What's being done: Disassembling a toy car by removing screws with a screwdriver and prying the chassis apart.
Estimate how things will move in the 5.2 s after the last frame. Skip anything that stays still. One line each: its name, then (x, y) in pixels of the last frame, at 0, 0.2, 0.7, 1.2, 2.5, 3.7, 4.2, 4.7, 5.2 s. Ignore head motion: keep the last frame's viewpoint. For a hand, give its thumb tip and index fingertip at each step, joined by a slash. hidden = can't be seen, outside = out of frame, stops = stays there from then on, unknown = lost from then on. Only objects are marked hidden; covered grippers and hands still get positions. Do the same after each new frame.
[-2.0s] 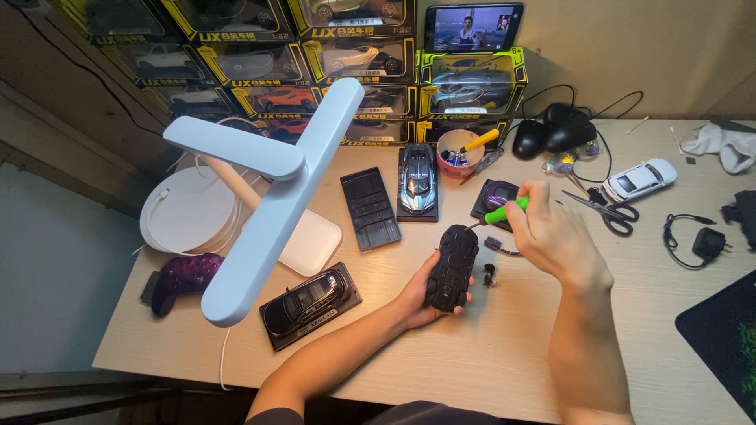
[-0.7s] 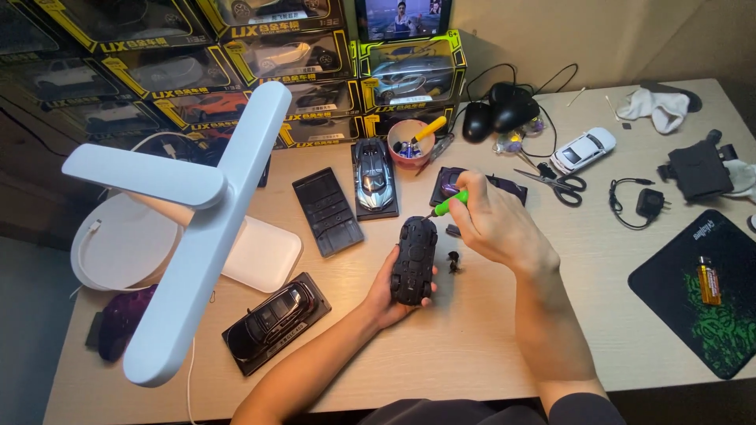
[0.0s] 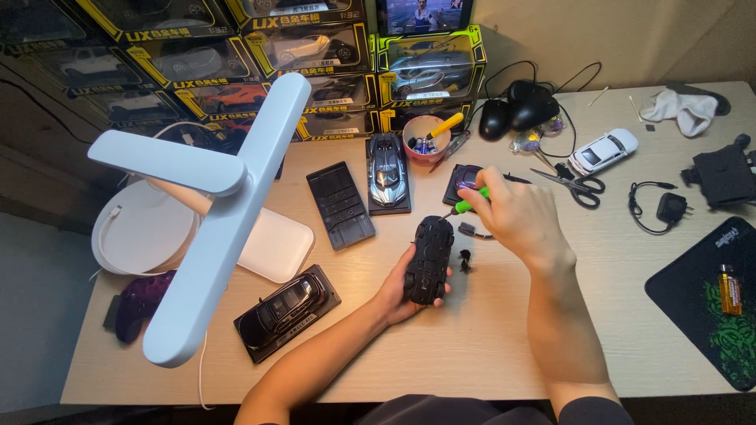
dark blue toy car with black underside: (428, 260) (427, 260) (428, 260) (429, 261) (429, 261) (426, 261) (405, 269) (411, 297) (410, 299)
green-handled screwdriver: (465, 204) (463, 204) (458, 208) (461, 204) (466, 208) (457, 214) (422, 212) (395, 208) (395, 208)
left hand: (413, 241)/(447, 263) (413, 240)/(447, 262) (413, 241)/(447, 263) (416, 241)/(449, 264) (418, 244)/(446, 264) (418, 246)/(442, 264) (391, 255)/(421, 268) (391, 291)/(433, 295) (388, 291)/(430, 301)
right hand: (465, 190)/(484, 183) (473, 197)/(486, 189) (463, 189)/(493, 193) (466, 189)/(487, 180) (479, 199)/(487, 195) (471, 205)/(500, 203) (449, 224)/(450, 210) (369, 255)/(365, 232) (359, 239)/(362, 243)

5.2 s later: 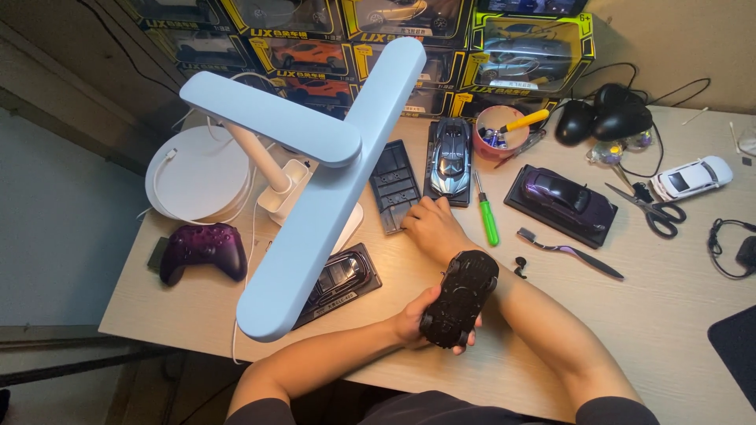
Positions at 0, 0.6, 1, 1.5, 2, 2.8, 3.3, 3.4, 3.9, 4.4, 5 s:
dark blue toy car with black underside: (459, 299) (432, 256) (434, 232) (483, 234) (485, 235) (445, 242) (443, 241) (444, 242) (439, 235) (443, 239) (481, 257)
left hand: (439, 287)/(481, 304) (406, 244)/(453, 256) (427, 233)/(447, 228) (476, 255)/(460, 203) (472, 254)/(454, 211) (410, 215)/(473, 226) (412, 216)/(469, 225) (412, 215)/(471, 224) (406, 210)/(463, 217) (413, 211)/(467, 221) (476, 237)/(476, 218)
right hand: (410, 225)/(410, 230) (451, 214)/(445, 204) (486, 242)/(487, 227) (484, 247)/(486, 216) (493, 248)/(506, 205) (483, 287)/(473, 244) (479, 284)/(468, 268) (475, 285)/(469, 276) (475, 306)/(488, 297) (474, 306)/(487, 297) (475, 314)/(501, 226)

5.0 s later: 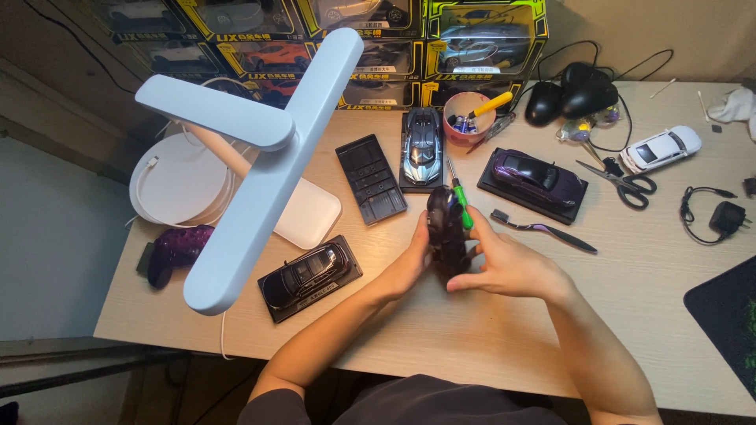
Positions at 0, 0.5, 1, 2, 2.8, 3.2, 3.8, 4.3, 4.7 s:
dark blue toy car with black underside: (446, 236) (509, 207) (529, 207) (501, 172) (490, 175) (490, 176) (487, 205) hidden hidden
black plastic display base: (371, 178) (372, 172) (371, 174) (460, 173) (468, 181) (468, 181) (460, 178) (445, 182) (434, 202)
left hand: (436, 215)/(442, 199) (408, 184)/(361, 158) (398, 187)/(350, 161) (459, 180)/(454, 136) (473, 190)/(465, 141) (477, 191)/(473, 141) (468, 182)/(434, 138) (426, 167)/(448, 164) (423, 188)/(455, 182)
right hand: (442, 290)/(467, 206) (500, 250)/(498, 180) (505, 262)/(521, 173) (511, 174)/(512, 134) (502, 181)/(507, 141) (500, 180)/(507, 138) (454, 195)/(454, 162) (464, 199)/(446, 184) (461, 201)/(456, 202)

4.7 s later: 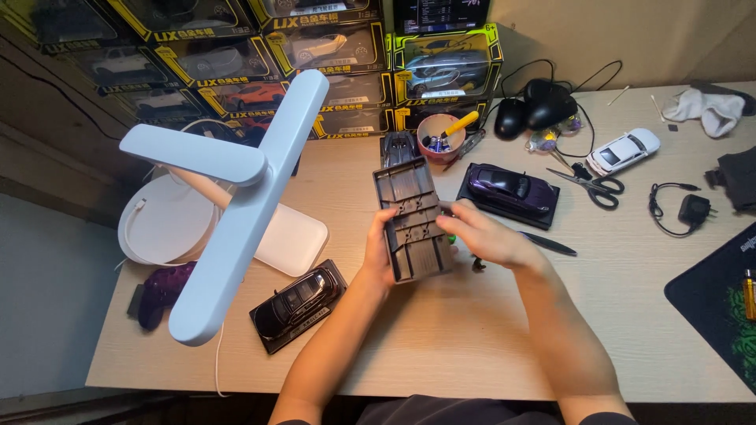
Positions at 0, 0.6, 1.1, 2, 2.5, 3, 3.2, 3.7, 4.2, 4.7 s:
black plastic display base: (412, 220) (418, 260) (417, 255) (420, 256) (419, 253) stops
small black thumb screw: (478, 268) hidden hidden (431, 233) (403, 262) stops
left hand: (401, 207)/(432, 199) (394, 238)/(427, 238) (392, 233)/(426, 234) stops
right hand: (437, 216)/(434, 217) (476, 259)/(483, 249) (499, 246)/(496, 246) (435, 243)/(430, 226) (407, 259)/(407, 260) (410, 262)/(412, 264) stops

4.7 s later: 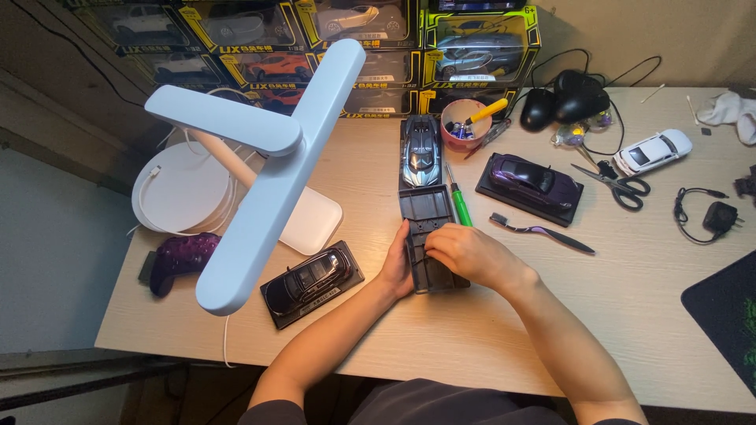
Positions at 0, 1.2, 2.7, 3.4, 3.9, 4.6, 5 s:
left hand: (405, 220)/(440, 222) (407, 221)/(446, 229) (413, 223)/(446, 233) (412, 222)/(446, 233) (411, 220)/(450, 231) stops
right hand: (425, 252)/(431, 250) (420, 256)/(428, 253) (424, 253)/(439, 258) (424, 258)/(431, 253) (425, 265)/(432, 260) (431, 263)/(440, 262) (434, 267)/(440, 261)

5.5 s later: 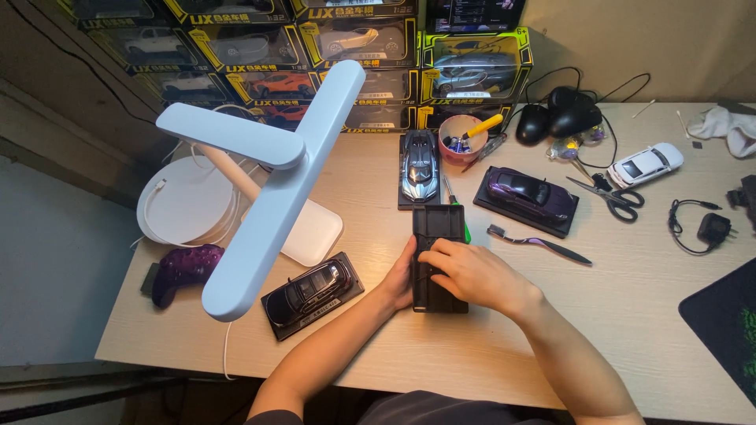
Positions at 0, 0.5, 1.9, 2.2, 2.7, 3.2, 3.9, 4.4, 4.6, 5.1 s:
small black thumb screw: (492, 258) (492, 258) (492, 258) (492, 258) hidden hidden (470, 229) (446, 233) (441, 237) hidden
left hand: (412, 235)/(449, 245) (414, 238)/(450, 248) (407, 236)/(449, 250) (400, 233)/(444, 241) (395, 233)/(443, 235) (397, 231)/(439, 233) (402, 230)/(441, 232) (404, 230)/(446, 234) (403, 232)/(445, 235) (414, 238)/(429, 226)
right hand: (429, 277)/(434, 269) (431, 277)/(434, 274) (424, 277)/(438, 271) (419, 270)/(434, 267) (437, 242)/(442, 239) (491, 255)/(489, 255) (474, 235)/(468, 226) (447, 234)/(445, 233) (443, 237)/(446, 238) (444, 244)/(442, 230)

